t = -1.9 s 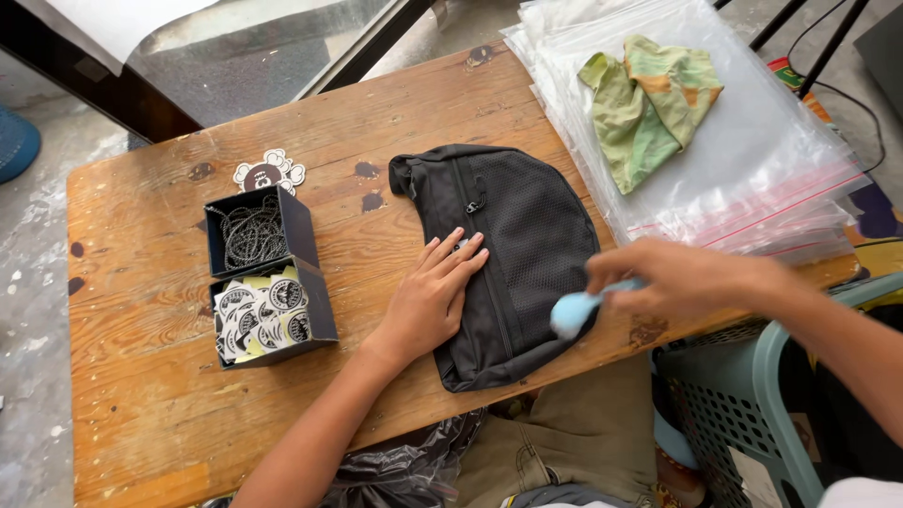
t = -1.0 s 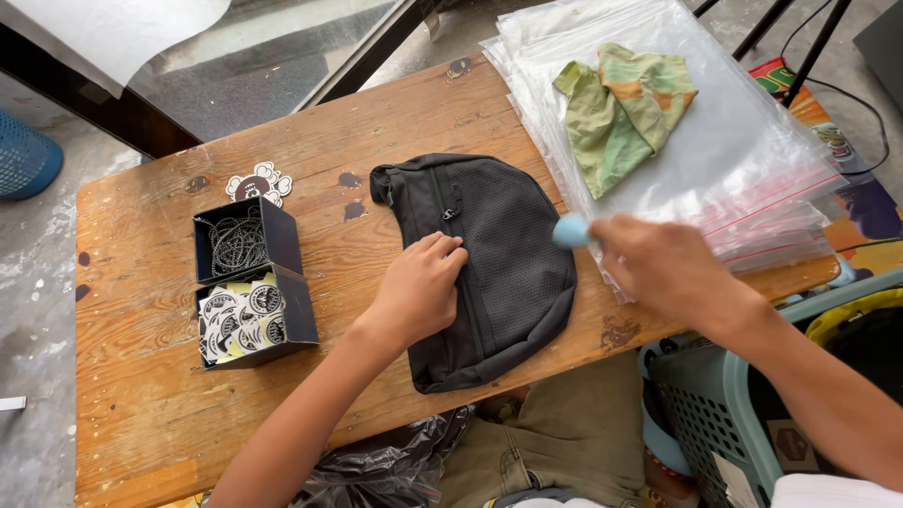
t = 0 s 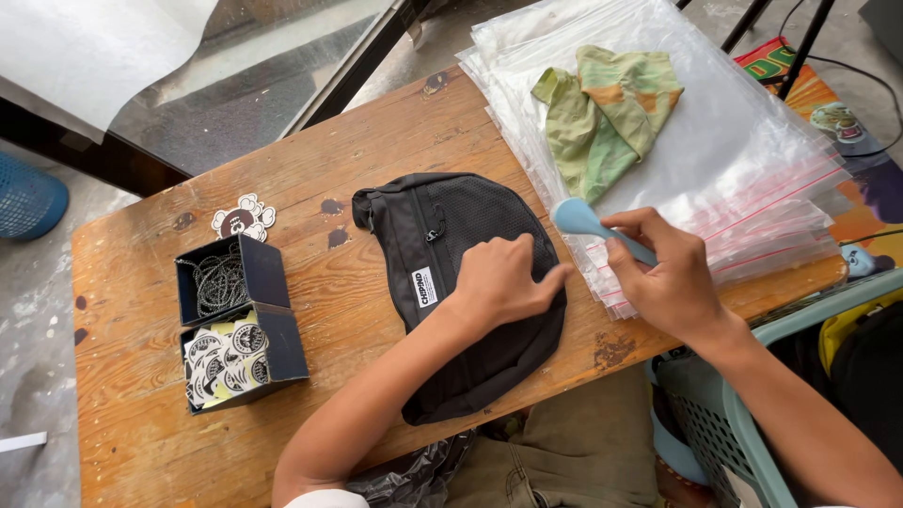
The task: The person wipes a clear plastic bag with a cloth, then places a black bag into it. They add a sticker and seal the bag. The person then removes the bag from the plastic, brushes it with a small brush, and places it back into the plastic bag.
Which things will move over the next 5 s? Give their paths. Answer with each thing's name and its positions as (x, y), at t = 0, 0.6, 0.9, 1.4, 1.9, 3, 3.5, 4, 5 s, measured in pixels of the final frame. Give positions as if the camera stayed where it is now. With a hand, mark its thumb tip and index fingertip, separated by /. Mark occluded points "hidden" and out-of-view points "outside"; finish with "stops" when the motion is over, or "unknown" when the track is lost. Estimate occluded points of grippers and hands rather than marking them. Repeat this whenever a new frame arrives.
black zippered bag: (468, 292) (459, 290) (445, 280) (463, 284) (471, 288) (468, 293) (470, 292) (455, 290) (459, 286)
small light blue brush: (595, 226) (583, 240) (537, 275) (580, 181) (556, 185) (468, 162) (601, 241) (504, 295) (424, 320)
left hand: (564, 267)/(522, 270) (533, 289)/(512, 294) (488, 276)/(472, 291) (529, 283)/(524, 276) (495, 210)/(499, 197) (487, 222)/(490, 221) (505, 221)/(507, 180) (407, 302)/(393, 273) (388, 306)/(384, 301)
right hand: (614, 237)/(607, 226) (603, 252)/(592, 241) (568, 290)/(548, 277) (599, 195)/(593, 181) (574, 195)/(566, 181) (482, 167)/(476, 157) (627, 251)/(616, 242) (522, 309)/(514, 289) (448, 333)/(439, 326)

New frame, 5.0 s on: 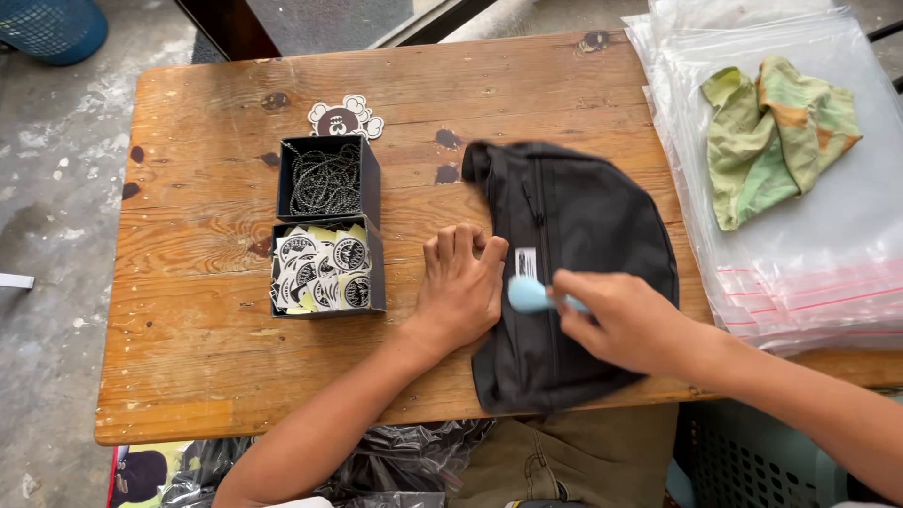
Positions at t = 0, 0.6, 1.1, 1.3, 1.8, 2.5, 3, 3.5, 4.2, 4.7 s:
black zippered bag: (576, 271) (578, 308) (628, 175) (599, 218) (576, 264) (578, 263) (576, 264) (591, 271) stops
small light blue brush: (543, 296) (619, 372) (772, 91) (705, 90) (631, 156) (572, 256) (564, 255) (668, 345) (663, 264) (685, 204)
left hand: (496, 270)/(494, 262) (493, 285)/(528, 285) (524, 276)/(505, 276) (496, 255)/(496, 264) (515, 271)/(490, 279) (512, 283)/(490, 289) (513, 287)/(511, 268) (500, 300)/(546, 288) (509, 293)/(542, 297) (504, 294)/(540, 296)
right hand: (568, 317)/(560, 307) (651, 399)/(635, 373) (737, 117)/(701, 117) (687, 110)/(660, 140) (631, 180)/(658, 165) (583, 267)/(593, 259) (577, 270)/(579, 250) (687, 359)/(678, 351) (685, 277)/(666, 258) (699, 214)/(699, 205)

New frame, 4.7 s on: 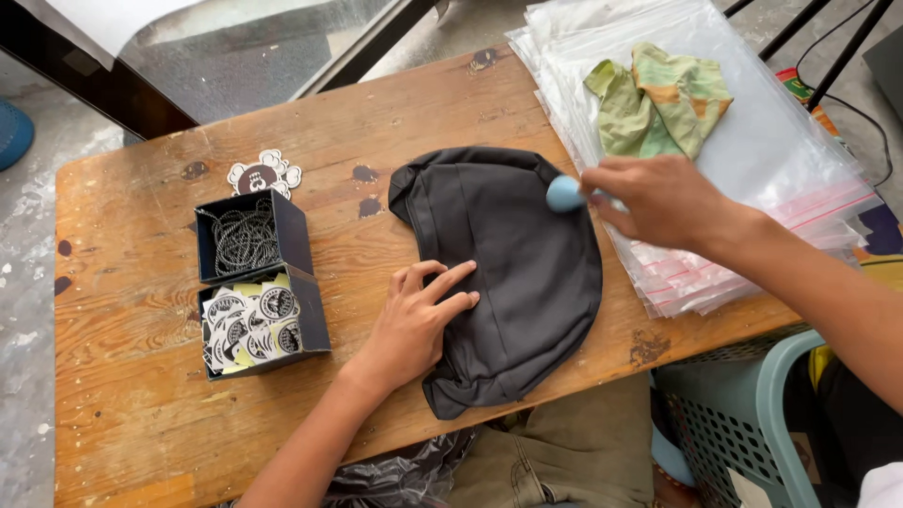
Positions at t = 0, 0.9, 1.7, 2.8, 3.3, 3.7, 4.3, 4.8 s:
small light blue brush: (580, 195) (459, 166) (497, 177) (486, 187) (452, 238) (443, 193) (601, 225) (679, 287)
left hand: (437, 311)/(469, 306) (438, 309)/(463, 308) (446, 302)/(439, 271) (464, 306)/(437, 273) (455, 306)/(435, 269) (456, 310)/(438, 273) (460, 309)/(484, 275) (519, 294)/(504, 282)
right hand: (594, 201)/(592, 193) (471, 168)/(461, 157) (510, 181)/(504, 168) (501, 191)/(493, 188) (462, 231)/(458, 225) (458, 199)/(449, 185) (614, 237)/(614, 228) (698, 297)/(691, 291)

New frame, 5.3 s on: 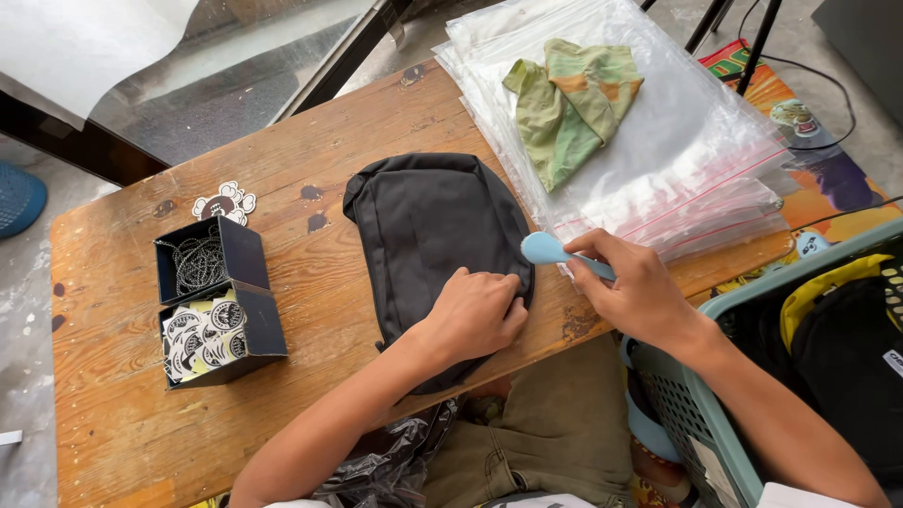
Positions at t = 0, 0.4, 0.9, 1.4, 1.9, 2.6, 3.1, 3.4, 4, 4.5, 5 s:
black zippered bag: (440, 268) (427, 267) (422, 268) (416, 269) (421, 277) (410, 268) (415, 272) (415, 272) (415, 272) (427, 266) (403, 282)
small light blue brush: (560, 254) (533, 229) (498, 348) (512, 349) (491, 260) (401, 290) (481, 158) (511, 228) (381, 282) (349, 256) (411, 190)
left hand: (515, 302)/(503, 309) (472, 275)/(464, 297) (469, 272)/(462, 295) (500, 294)/(491, 290) (393, 291)/(396, 270) (366, 287)/(377, 268) (384, 297)/(378, 286) (431, 282)/(415, 255) (302, 261)/(311, 249) (264, 292)/(285, 280) (334, 316)/(332, 276)
right hand: (572, 261)/(565, 252) (554, 238)/(544, 227) (509, 354)/(505, 351) (530, 357)/(528, 349) (500, 276)/(501, 250) (410, 295)/(406, 281) (489, 168)/(491, 152) (523, 240)/(523, 234) (392, 308)/(405, 278) (375, 278)/(375, 255) (429, 232)/(437, 221)

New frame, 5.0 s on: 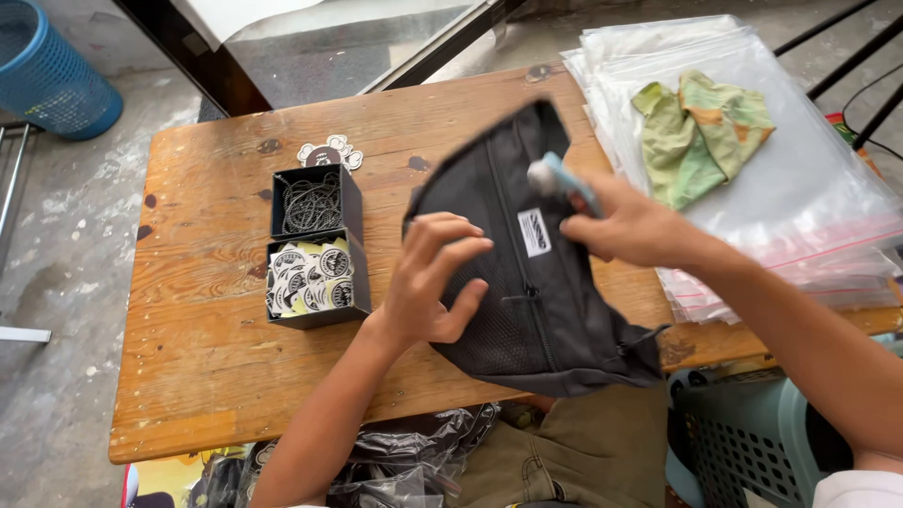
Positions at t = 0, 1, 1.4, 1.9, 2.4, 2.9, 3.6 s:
black zippered bag: (525, 268) (511, 291) stops
small light blue brush: (562, 179) (693, 231) stops
left hand: (485, 283)/(491, 243) (349, 262)/(324, 218) (364, 277)/(333, 228) (357, 278)/(327, 230) (359, 275)/(332, 229) (359, 273)/(326, 232) (354, 273)/(330, 225)
right hand: (567, 225)/(579, 216) (635, 214)/(632, 190) (370, 210)/(371, 197) (274, 186)/(274, 173) (246, 179)/(251, 177) (263, 51)/(261, 51) (332, 165)/(334, 139)

